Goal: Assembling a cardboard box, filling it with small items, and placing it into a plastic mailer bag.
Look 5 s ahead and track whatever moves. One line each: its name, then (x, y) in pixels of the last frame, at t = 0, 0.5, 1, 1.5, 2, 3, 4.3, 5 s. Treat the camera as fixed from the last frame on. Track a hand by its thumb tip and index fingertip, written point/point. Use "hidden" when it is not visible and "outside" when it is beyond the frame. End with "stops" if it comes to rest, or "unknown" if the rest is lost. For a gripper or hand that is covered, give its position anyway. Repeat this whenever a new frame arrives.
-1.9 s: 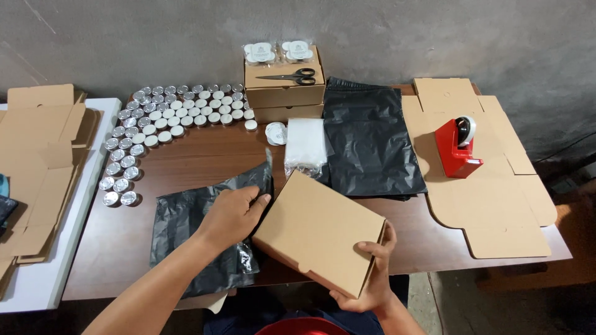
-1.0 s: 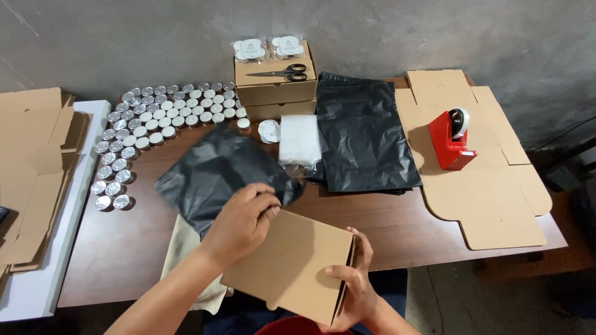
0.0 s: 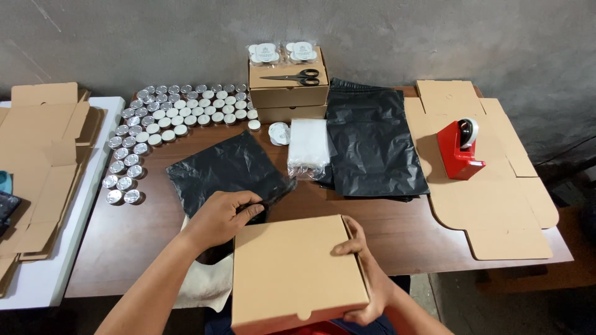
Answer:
closed brown cardboard box: (298, 271) (306, 244) (311, 233) (309, 259) (307, 252) (310, 254) (305, 265) (307, 252)
black plastic mailer bag: (226, 177) (235, 180) (243, 175) (230, 201) (236, 201) (235, 210) stops
left hand: (261, 208)/(264, 211) (261, 231)/(261, 228) (251, 237)/(249, 224) (286, 241)/(294, 238) (265, 265)/(251, 250) (232, 261)/(236, 275) (294, 292)/(268, 265) (289, 285)/(279, 275)
right hand: (349, 315)/(336, 254) (326, 297)/(346, 248) (318, 287)/(343, 246) (296, 306)/(318, 264) (293, 289)/(323, 251) (289, 288)/(322, 256) (322, 270)/(305, 214) (326, 211)/(295, 190)

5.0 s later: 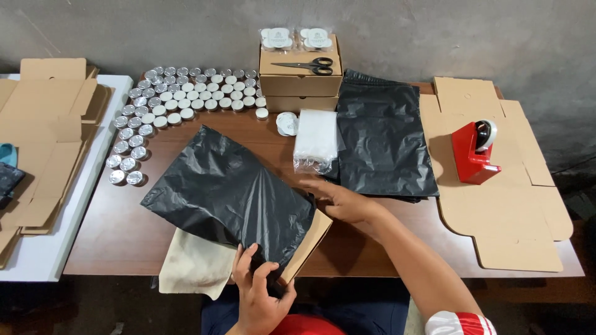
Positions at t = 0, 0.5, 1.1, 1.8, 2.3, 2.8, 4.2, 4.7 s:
closed brown cardboard box: (306, 248) (295, 262) hidden hidden hidden hidden hidden hidden
black plastic mailer bag: (235, 198) (243, 198) (254, 209) (257, 201) (252, 206) (255, 212) (258, 209) (259, 207)
left hand: (286, 278)/(276, 268) (291, 272)/(270, 270) (244, 275)/(241, 289) (286, 274)/(293, 268) (282, 281)/(290, 273) (217, 280)/(237, 266) (240, 302)/(237, 278) (228, 278)/(224, 262)
right hand: (329, 207)/(298, 183) (320, 216)/(311, 210) (326, 258)/(318, 251) outside/(276, 327) unknown

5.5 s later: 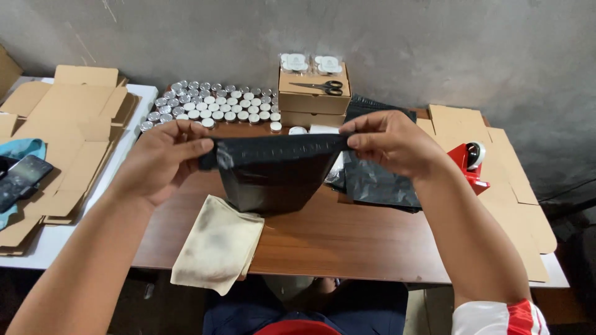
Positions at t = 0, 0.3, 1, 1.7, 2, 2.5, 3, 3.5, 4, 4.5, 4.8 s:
piece of clear tape: hidden hidden hidden hidden hidden hidden hidden hidden hidden (477, 189) (473, 201)
left hand: (212, 142)/(208, 134) (212, 152)/(210, 142) (219, 187)/(212, 174) (225, 191)/(219, 175) (219, 186)/(212, 168) (278, 183)/(280, 165) (265, 187)/(282, 178) (275, 191)/(283, 181) (275, 195)/(281, 180) (276, 193)/(281, 179) (273, 202)/(281, 184)
right hand: (348, 144)/(346, 132) (345, 158)/(342, 137) (320, 192)/(326, 185) (318, 187)/(316, 185) (318, 183)/(319, 185) (314, 187)/(315, 180) (313, 187)/(316, 180) (477, 162)/(473, 161) (487, 175)/(483, 175) (479, 189)/(475, 193) (468, 201)/(466, 205)

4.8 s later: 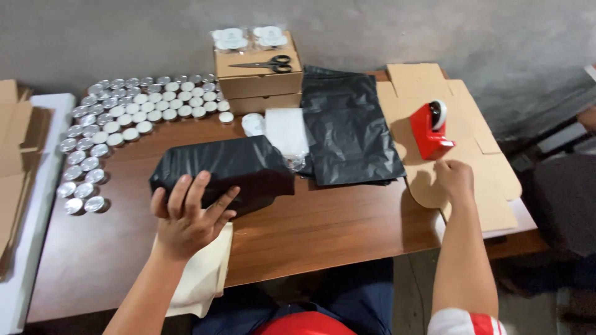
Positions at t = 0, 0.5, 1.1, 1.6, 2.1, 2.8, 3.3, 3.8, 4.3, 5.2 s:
piece of clear tape: (441, 161) (242, 213) hidden hidden hidden hidden hidden hidden hidden hidden
left hand: (232, 214)/(237, 191) (218, 198)/(230, 188) (210, 199)/(226, 185) (213, 196)/(226, 184) (214, 196)/(229, 185) (216, 197)/(223, 194) (215, 198)/(223, 193) (212, 197)/(221, 194) (220, 190)/(216, 189) (204, 208)/(181, 163)
right hand: (436, 162)/(434, 166) (250, 220)/(248, 221) (238, 200)/(249, 203) (239, 197)/(247, 201) (243, 196)/(249, 201) (242, 195)/(251, 200) (240, 191)/(250, 194) (236, 190)/(252, 195) (250, 207)/(261, 210) (256, 187)/(250, 165)

